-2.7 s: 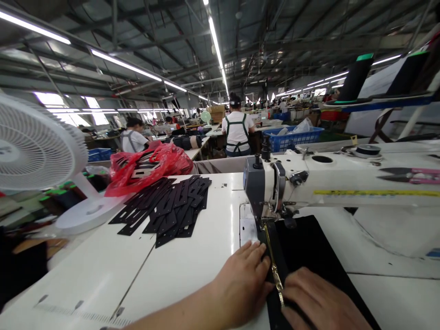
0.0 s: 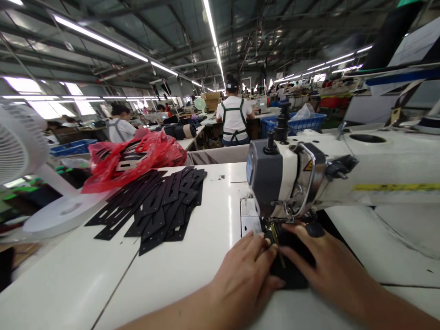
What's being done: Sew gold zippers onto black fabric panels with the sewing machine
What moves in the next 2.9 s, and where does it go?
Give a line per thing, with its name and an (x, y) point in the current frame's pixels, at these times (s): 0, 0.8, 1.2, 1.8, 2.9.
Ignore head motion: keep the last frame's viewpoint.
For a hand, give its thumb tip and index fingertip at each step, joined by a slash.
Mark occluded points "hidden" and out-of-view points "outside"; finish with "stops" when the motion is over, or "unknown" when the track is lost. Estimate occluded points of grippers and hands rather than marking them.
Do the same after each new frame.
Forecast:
black fabric panel with gold zipper: (302, 252) (321, 247) (316, 233) (315, 233) (314, 225)
left hand: (284, 284)/(281, 251) (281, 261)/(278, 267) (274, 240)/(273, 250) (268, 245)/(272, 247) (268, 234)/(270, 236)
right hand: (289, 262)/(283, 236) (309, 274)/(280, 259) (298, 251)/(275, 241) (302, 248)/(277, 239) (295, 232)/(274, 230)

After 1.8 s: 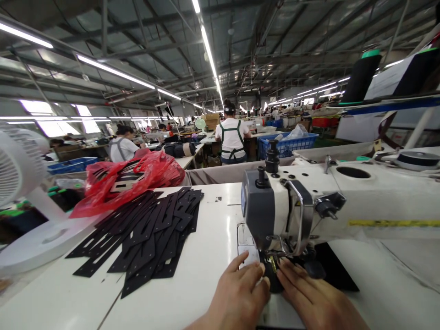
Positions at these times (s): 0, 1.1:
black fabric panel with gold zipper: (316, 268) (315, 257)
left hand: (267, 283)/(272, 286) (266, 268)/(269, 271)
right hand: (304, 288)/(276, 275) (295, 266)/(273, 263)

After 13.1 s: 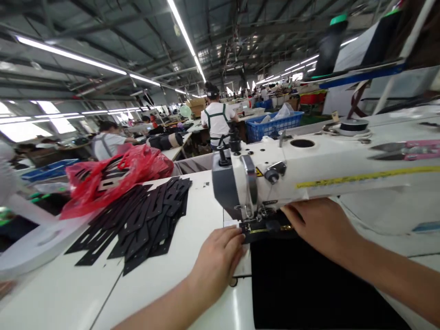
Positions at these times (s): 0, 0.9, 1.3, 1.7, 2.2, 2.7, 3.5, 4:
black fabric panel with gold zipper: (306, 280) (296, 266) (300, 260) (307, 263) (299, 254) (306, 257) stops
left hand: (244, 250)/(250, 244) (245, 240)/(249, 241) (241, 232)/(245, 233) (242, 235)/(246, 236) (250, 242)/(251, 243) (249, 240)/(252, 242) (250, 237)/(251, 241) (248, 234)/(249, 237)
right hand: (283, 217)/(290, 224) (263, 238)/(258, 229) (262, 278)/(259, 258) (270, 277)/(260, 275) (263, 240)/(248, 232) (262, 238)/(249, 233) (261, 236)/(253, 236) (261, 234)/(253, 235)

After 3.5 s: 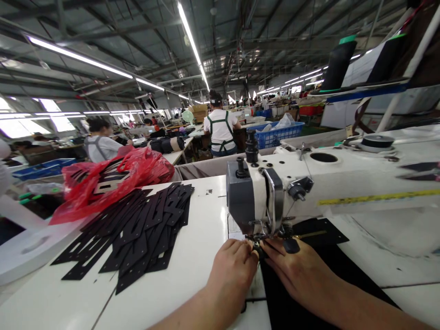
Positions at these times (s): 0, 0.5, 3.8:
right hand: (272, 253)/(262, 252) (271, 250)/(261, 251) outside

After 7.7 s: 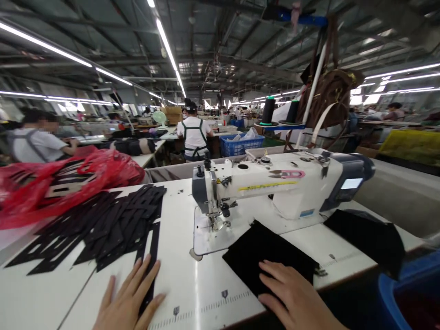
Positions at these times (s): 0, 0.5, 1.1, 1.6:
black fabric panel with gold zipper: (269, 261) (255, 266) (239, 271) (247, 284)
black slotted zipper facing strip: (146, 264) (137, 270) stops
left hand: (153, 291)/(159, 261) (196, 288)/(203, 273) (195, 288)/(203, 271) (220, 283)/(223, 287)

